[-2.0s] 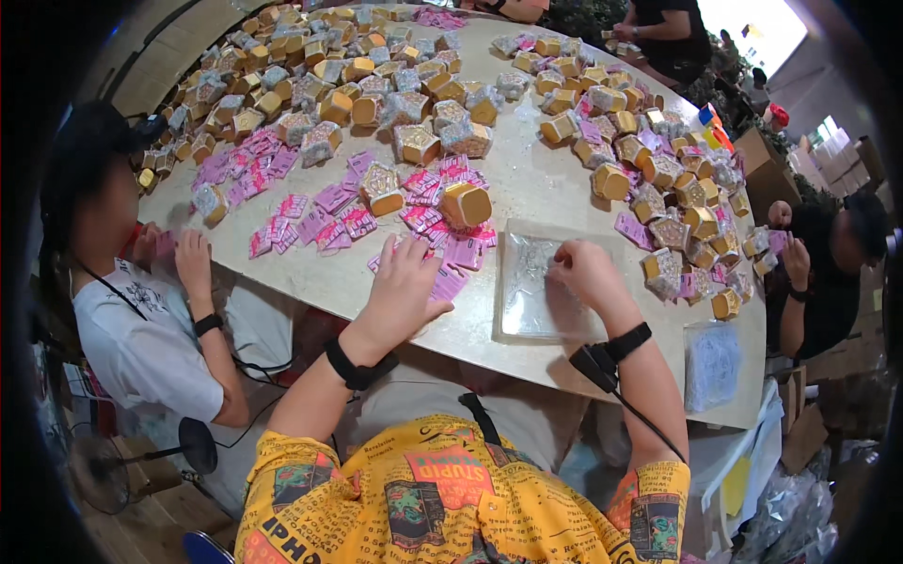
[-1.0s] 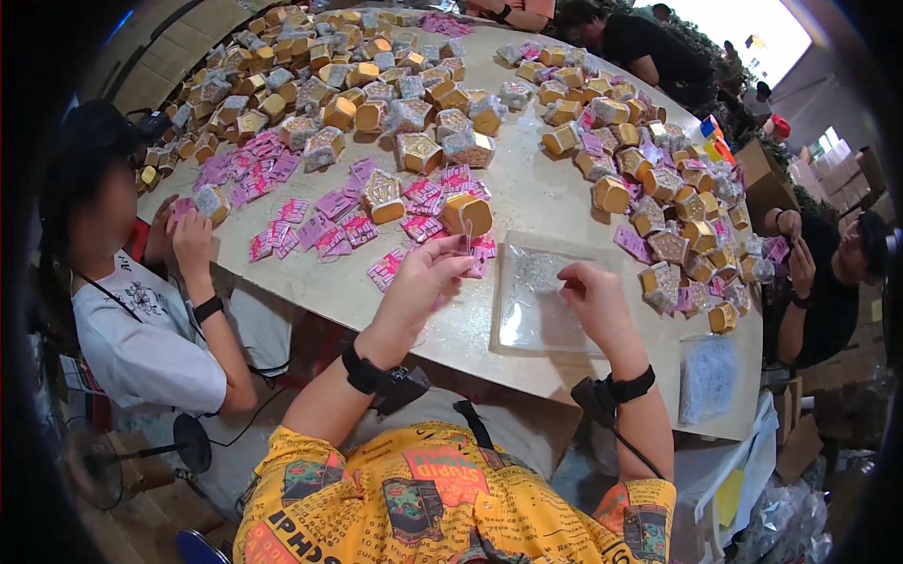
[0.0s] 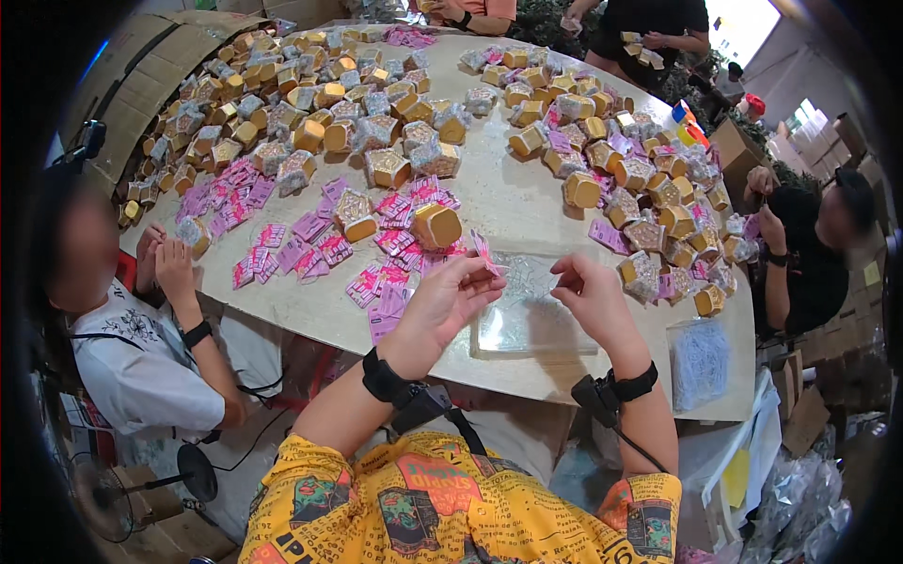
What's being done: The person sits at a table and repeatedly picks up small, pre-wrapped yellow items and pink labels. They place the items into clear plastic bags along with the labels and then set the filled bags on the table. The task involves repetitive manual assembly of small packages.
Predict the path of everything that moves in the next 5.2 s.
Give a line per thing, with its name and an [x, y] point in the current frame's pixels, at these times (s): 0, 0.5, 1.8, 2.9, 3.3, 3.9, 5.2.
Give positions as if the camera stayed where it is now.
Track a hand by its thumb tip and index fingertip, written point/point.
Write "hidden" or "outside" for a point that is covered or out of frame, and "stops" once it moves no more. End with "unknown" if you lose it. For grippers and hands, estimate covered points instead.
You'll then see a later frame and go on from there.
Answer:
gold gingerbread house ornament: [436, 226] [436, 226] [436, 226] [436, 226] [436, 226] [436, 226] [430, 186]
pink paper label: [483, 252] [489, 251] [493, 252] [408, 306] [433, 335] hidden hidden
left hand: [477, 258]/[487, 262] [486, 259]/[494, 264] [491, 262]/[499, 260] [400, 343]/[399, 329] [440, 344]/[441, 325] [463, 332]/[481, 307] [404, 172]/[406, 159]
right hand: [559, 291]/[559, 273] [564, 287]/[555, 269] [540, 271]/[535, 247] [505, 275]/[497, 278] [468, 318]/[468, 323] [488, 321]/[487, 328] [526, 259]/[522, 250]

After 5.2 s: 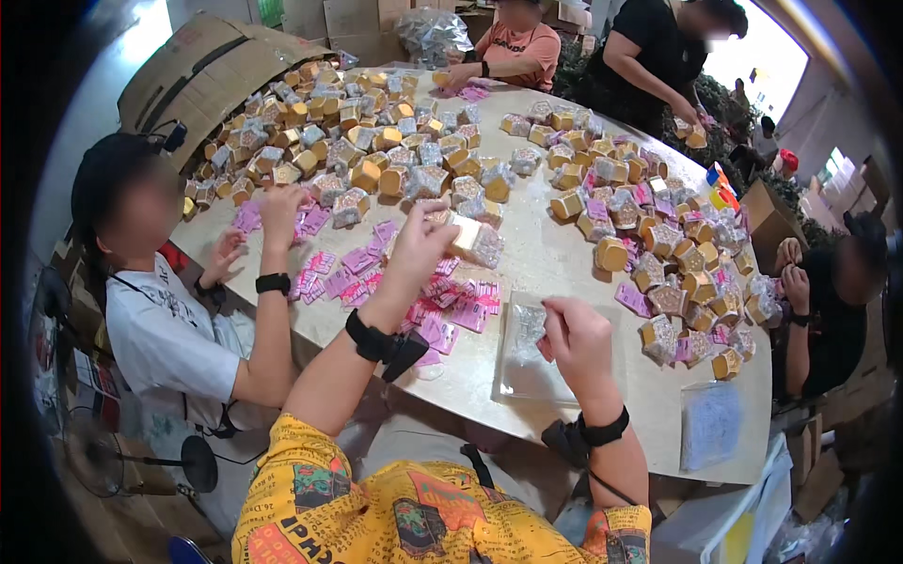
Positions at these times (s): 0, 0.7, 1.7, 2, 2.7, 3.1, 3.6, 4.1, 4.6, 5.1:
gold gingerbread house ornament: [473, 240] [459, 268] [466, 271] stops
left hand: [451, 223]/[453, 212] [437, 243]/[464, 247] [439, 244]/[460, 247] [437, 248]/[454, 246] [452, 246]/[460, 245] [454, 251]/[454, 242] [456, 252]/[461, 241] [460, 262]/[461, 241] [463, 264]/[455, 236] [463, 266]/[454, 241]
right hand: [551, 315]/[548, 306] [493, 287]/[493, 282] [497, 294]/[500, 293] [503, 294]/[504, 290] [502, 296]/[505, 290] [500, 296]/[505, 292] [510, 296]/[511, 291] stops

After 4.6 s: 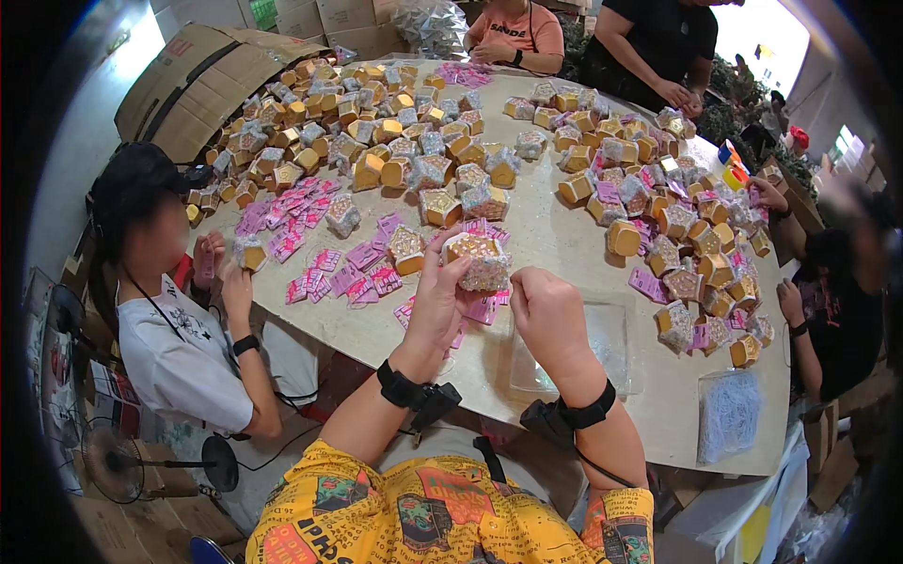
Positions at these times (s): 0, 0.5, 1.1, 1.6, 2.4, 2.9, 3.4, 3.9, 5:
gold gingerbread house ornament: [477, 262] [474, 263] [475, 266] [491, 274] hidden hidden hidden hidden hidden
pink paper label: hidden hidden hidden hidden [444, 331] [457, 318] [481, 311] [511, 319] [549, 324]
left hand: [466, 256]/[459, 227] [467, 259]/[457, 232] [467, 265]/[456, 235] [472, 277]/[469, 245] [436, 353]/[434, 314] [448, 331]/[447, 301] [475, 326]/[470, 289] [501, 334]/[499, 304] [538, 321]/[534, 316]
right hand: [513, 290]/[520, 287] [518, 291]/[518, 287] [515, 294]/[521, 293] [510, 304]/[518, 313] [574, 346]/[576, 327] [584, 342]/[587, 336] [569, 344]/[573, 334] [593, 325]/[596, 321] [564, 310]/[563, 314]

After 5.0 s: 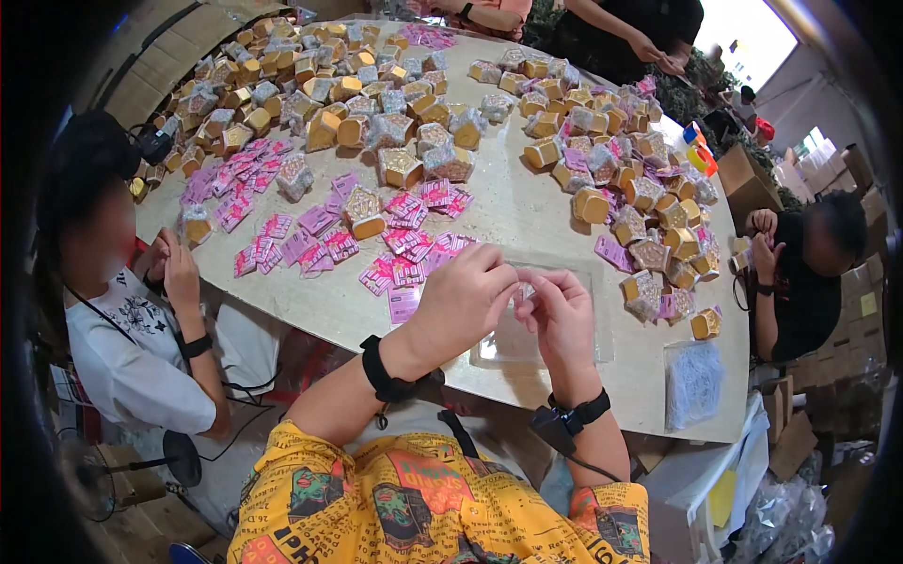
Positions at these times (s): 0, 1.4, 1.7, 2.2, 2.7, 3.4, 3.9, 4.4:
gold gingerbread house ornament: [364, 213] [364, 213] [364, 213] [370, 218] [417, 214] [443, 238] [445, 233] [442, 230]
left hand: [511, 289]/[507, 283] [493, 303]/[488, 302] [489, 299]/[484, 301] [392, 210]/[359, 193] [410, 242]/[407, 178] [420, 262]/[450, 221] [434, 258]/[459, 225] [428, 253]/[456, 227]
right hand: [537, 277]/[534, 281] [512, 311]/[508, 301] [506, 314]/[503, 302] [521, 308]/[522, 302] [505, 255]/[508, 248] [482, 252]/[489, 252] [485, 252]/[492, 252] [482, 249]/[484, 250]

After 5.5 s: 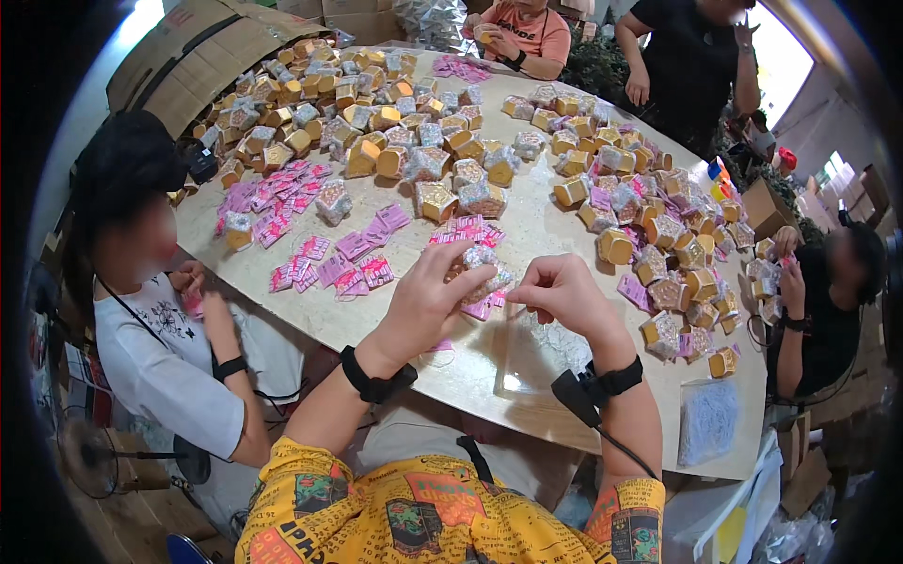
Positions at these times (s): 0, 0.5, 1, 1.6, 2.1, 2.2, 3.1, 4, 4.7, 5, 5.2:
gold gingerbread house ornament: [483, 274] [476, 274] [483, 279] [523, 290] hidden hidden hidden hidden hidden hidden hidden
pink paper label: [442, 344] [442, 344] hidden hidden [437, 332] [438, 331] [433, 318] [467, 292] [524, 312] [538, 318] [533, 314]
left hand: [460, 297]/[492, 268] [463, 296]/[491, 266] [465, 299]/[491, 269] [483, 321]/[503, 270] [441, 342]/[438, 301] [441, 337]/[440, 302] [419, 307]/[416, 308] [450, 296]/[453, 297] [503, 313]/[505, 320] [513, 319]/[516, 324] [507, 318]/[513, 320]
right hand: [509, 292]/[524, 300] [518, 289]/[521, 282] [522, 289]/[525, 287] [542, 273]/[549, 277] [564, 351]/[569, 336] [556, 352]/[559, 342] [562, 343]/[566, 341] [561, 341]/[561, 329] [596, 321]/[589, 319] [589, 309]/[582, 309] [581, 307]/[573, 309]

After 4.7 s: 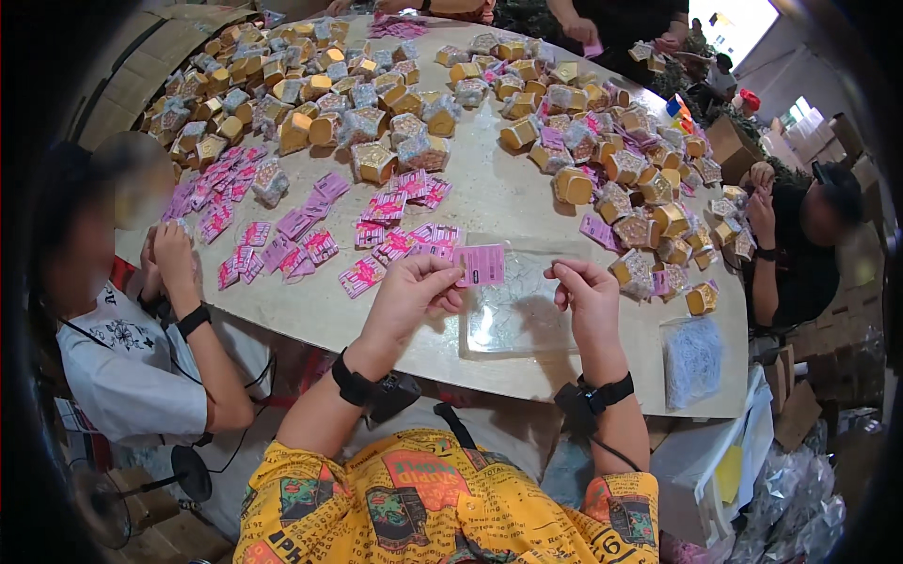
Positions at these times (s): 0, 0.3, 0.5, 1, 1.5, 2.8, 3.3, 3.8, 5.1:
gold gingerbread house ornament: [423, 152] [423, 152] [423, 152] [423, 152] [423, 152] [423, 152] [442, 130] [439, 194] [438, 198]
left hand: [457, 269]/[461, 277] [469, 275]/[474, 279] [463, 274]/[470, 276] [475, 263]/[475, 257] [460, 306]/[462, 295] [494, 241]/[483, 240] [448, 142]/[435, 112] [423, 173]/[434, 175] [433, 182]/[430, 178]
right hand: [562, 266]/[554, 265] [551, 255]/[544, 255] [542, 253]/[534, 256] [511, 252]/[501, 257] [488, 286]/[481, 294] [526, 281]/[526, 274] [546, 275]/[547, 271] [485, 214]/[485, 210] [479, 223]/[482, 216]

